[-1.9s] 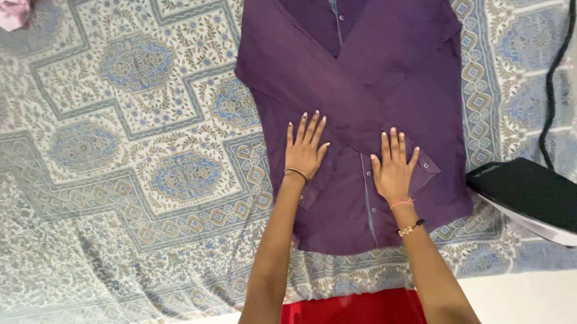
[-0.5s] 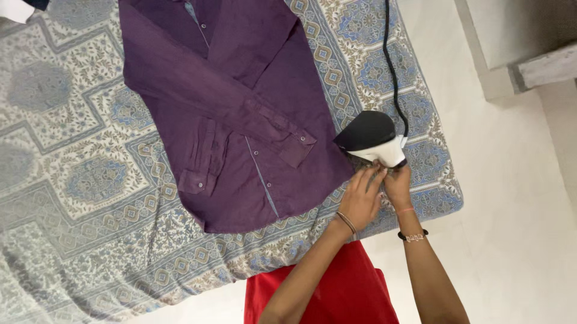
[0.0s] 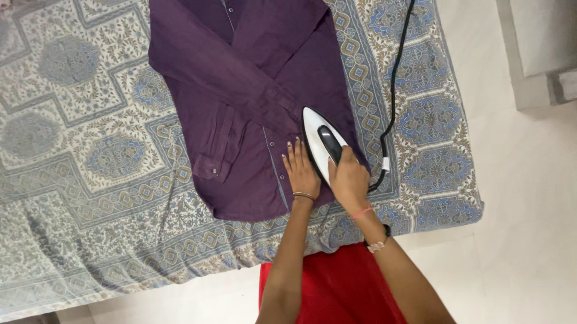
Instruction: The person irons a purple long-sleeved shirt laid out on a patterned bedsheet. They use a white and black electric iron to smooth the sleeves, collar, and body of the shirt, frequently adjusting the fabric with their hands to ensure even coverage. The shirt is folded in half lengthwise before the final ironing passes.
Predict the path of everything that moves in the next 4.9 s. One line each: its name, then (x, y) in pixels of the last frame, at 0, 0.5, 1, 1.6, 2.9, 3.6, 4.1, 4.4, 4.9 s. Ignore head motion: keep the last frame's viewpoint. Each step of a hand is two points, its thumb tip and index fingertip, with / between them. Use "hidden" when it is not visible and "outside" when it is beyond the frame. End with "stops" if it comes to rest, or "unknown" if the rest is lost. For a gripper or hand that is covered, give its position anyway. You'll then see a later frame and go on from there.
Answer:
white and black electric iron: (326, 147) (344, 140) (351, 158) (301, 146) (208, 174) (189, 168) (193, 118) (196, 116) (184, 125)
left hand: (311, 165)/(303, 144) (317, 164)/(311, 144) (331, 178)/(329, 158) (292, 179)/(268, 166) (194, 194)/(191, 197) (177, 184)/(170, 174) (209, 147)/(201, 134) (209, 146)/(199, 134) (203, 149)/(184, 134)
right hand: (332, 157)/(347, 148) (346, 147)/(362, 144) (358, 160)/(375, 151) (308, 163)/(315, 151) (227, 185)/(226, 171) (210, 173)/(211, 160) (201, 122)/(217, 114) (202, 126)/(219, 120) (188, 132)/(205, 123)

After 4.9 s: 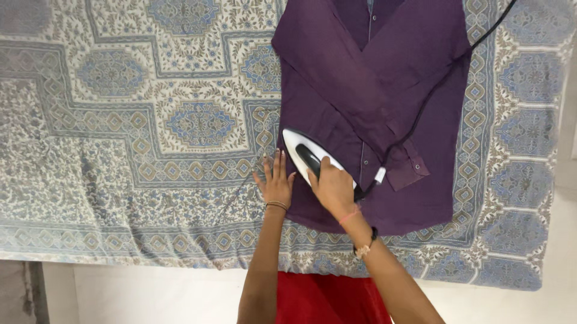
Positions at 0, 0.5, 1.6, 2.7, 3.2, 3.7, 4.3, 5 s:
white and black electric iron: (313, 160) (310, 151) (332, 147) (329, 186) (390, 144) (408, 175) (458, 129) (450, 88)
left hand: (295, 173)/(282, 153) (294, 167)/(283, 148) (302, 162)/(296, 138) (303, 156)/(293, 133) (365, 134)/(371, 107) (365, 134)/(369, 104) (413, 136)/(420, 110) (403, 112)/(402, 80)
right hand: (308, 165)/(325, 161) (311, 153)/(328, 148) (328, 148)/(345, 150) (334, 178)/(351, 180) (391, 142)/(406, 151) (405, 173)/(416, 185) (456, 133)/(473, 141) (452, 86)/(477, 90)

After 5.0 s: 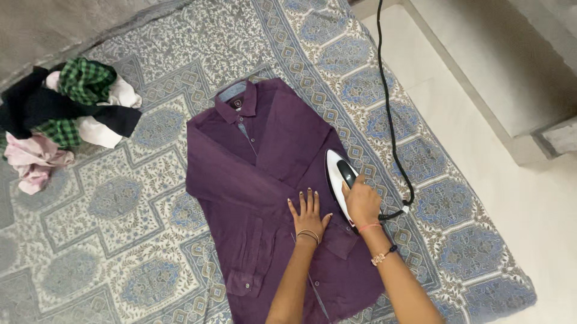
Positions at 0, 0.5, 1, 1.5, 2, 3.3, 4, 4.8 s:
white and black electric iron: (343, 184) (327, 162) (295, 115) (288, 118) (266, 124) (210, 141) (203, 164) (187, 197)
left hand: (331, 214)/(315, 192) (299, 179)/(287, 162) (286, 152)/(270, 134) (284, 159)/(270, 142) (246, 168)/(232, 152) (215, 191)/(197, 184) (206, 198)/(189, 190) (191, 208)/(177, 197)
right hand: (343, 182)/(364, 176) (329, 161)/(346, 160) (294, 112)/(309, 107) (287, 113)/(301, 108) (264, 122)/(279, 121) (207, 141)/(220, 135) (204, 165)/(216, 154) (186, 197)/(197, 186)

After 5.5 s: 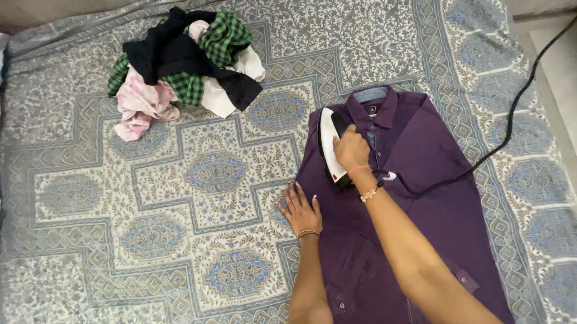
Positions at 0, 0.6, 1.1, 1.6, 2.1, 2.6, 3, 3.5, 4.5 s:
white and black electric iron: (336, 146) (358, 154) (369, 238) (363, 281) outside outside (467, 293) (487, 256) (538, 309)
left hand: (313, 198)/(295, 184) (311, 199)/(303, 182) (336, 236)/(330, 213) (337, 311)/(326, 287) outside/(343, 312) (368, 313)/(362, 290) (427, 297)/(419, 267) (434, 272)/(431, 248) outside
right hand: (334, 142)/(352, 137) (357, 150)/(374, 146) (370, 240)/(385, 235) (363, 284)/(378, 273) outside outside (473, 296)/(491, 292) (489, 255)/(507, 251) (542, 310)/(563, 303)

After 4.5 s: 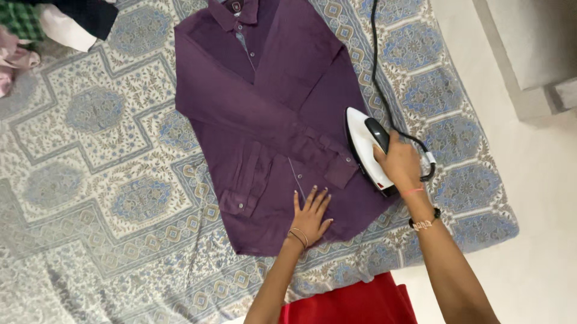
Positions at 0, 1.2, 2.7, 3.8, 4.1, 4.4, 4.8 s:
white and black electric iron: (371, 148) (293, 233) (293, 35) (270, 17) outside (255, 24) (198, 19)
left hand: (330, 220)/(327, 196) (246, 234)/(240, 228) (285, 73)/(277, 50) (252, 55)/(237, 35) (201, 58)/(180, 46) (198, 66)/(179, 52) (194, 72)/(176, 57)
right hand: (372, 148)/(389, 138) (297, 246)/(292, 229) (293, 38)/(301, 23) (273, 16)/(285, 4) outside (258, 26)/(268, 11) (198, 23)/(208, 8)

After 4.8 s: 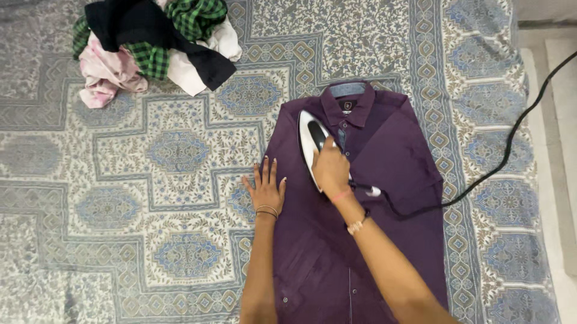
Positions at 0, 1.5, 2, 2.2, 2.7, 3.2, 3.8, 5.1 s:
white and black electric iron: (316, 148) (356, 213) (425, 240) (438, 296) outside outside (300, 323) outside
left hand: (285, 180)/(274, 161) (320, 239)/(317, 215) (360, 283)/(354, 255) outside/(383, 302) outside outside outside outside
right hand: (315, 153)/(330, 143) (361, 215)/(377, 207) (432, 244)/(454, 239) (448, 298)/(469, 290) outside outside outside/(318, 314) outside

